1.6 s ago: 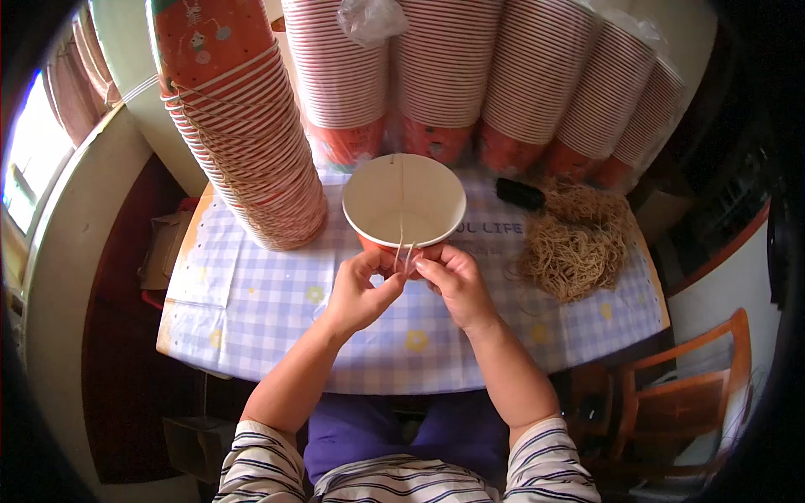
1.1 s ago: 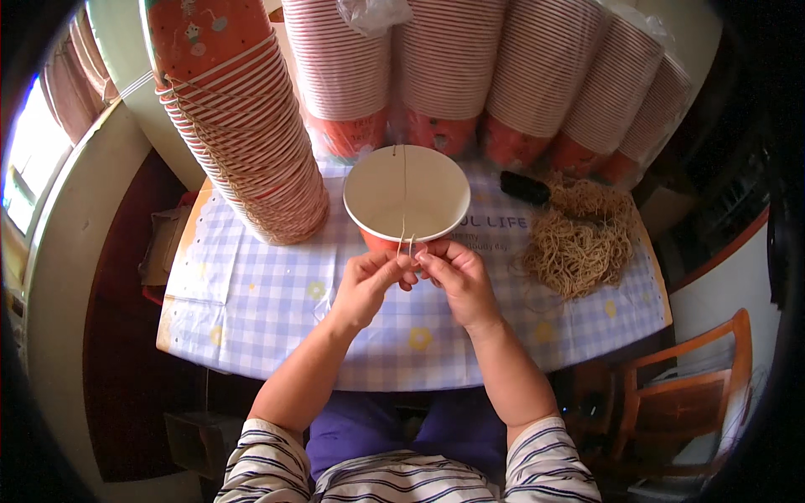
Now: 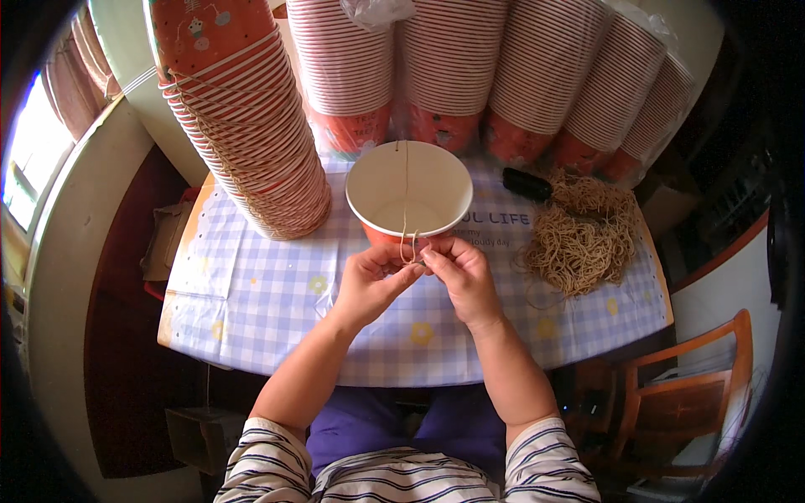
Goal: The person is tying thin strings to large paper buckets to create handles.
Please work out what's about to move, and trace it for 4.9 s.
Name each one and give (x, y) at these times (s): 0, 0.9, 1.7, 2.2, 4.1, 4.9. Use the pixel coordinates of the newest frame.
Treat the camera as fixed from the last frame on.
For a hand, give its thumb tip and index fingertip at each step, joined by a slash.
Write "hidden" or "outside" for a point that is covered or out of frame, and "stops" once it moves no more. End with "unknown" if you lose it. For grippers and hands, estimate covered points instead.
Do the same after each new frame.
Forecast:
left hand: (418, 265)/(420, 257) (408, 262)/(413, 259) (407, 265)/(411, 263) (405, 263)/(408, 264) (404, 262)/(407, 262) (406, 269)/(406, 269)

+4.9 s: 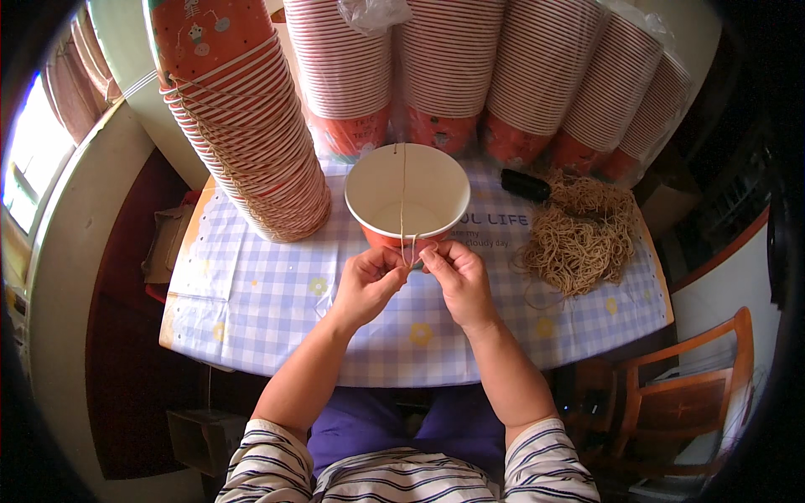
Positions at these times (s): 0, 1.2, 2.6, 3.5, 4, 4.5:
orange paper bucket with white interior: (407, 197) (408, 197) (406, 198) (406, 197) (389, 202) (414, 193)
thin tan string: (402, 231) (405, 231) (411, 232) (407, 233) (394, 243) (370, 226)
left hand: (405, 270)/(405, 270) (411, 277)/(410, 279) (411, 268)/(412, 262) (410, 275)/(405, 277) (401, 290)/(397, 292) (374, 251)/(366, 245)
right hand: (427, 250)/(421, 256) (427, 250)/(421, 256) (416, 272)/(412, 269) (423, 264)/(419, 261) (443, 245)/(438, 246) (435, 250)/(428, 246)

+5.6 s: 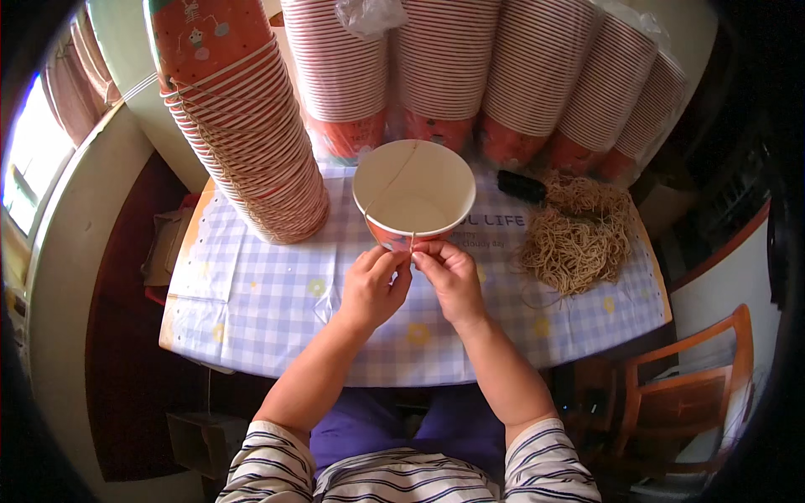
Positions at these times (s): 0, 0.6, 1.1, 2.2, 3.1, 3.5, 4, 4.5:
left hand: (402, 263)/(405, 255) (405, 267)/(409, 261) (410, 270)/(412, 264) (409, 272)/(408, 272) (408, 273)/(406, 276) (410, 275)/(412, 274) (408, 276)/(413, 272) (402, 275)/(402, 268)
right hand: (418, 253)/(412, 251) (416, 255)/(411, 251) (419, 253)/(413, 252) (419, 244)/(412, 242) (417, 236)/(413, 241) (420, 234)/(417, 244) (420, 237)/(415, 247) (431, 238)/(423, 250)

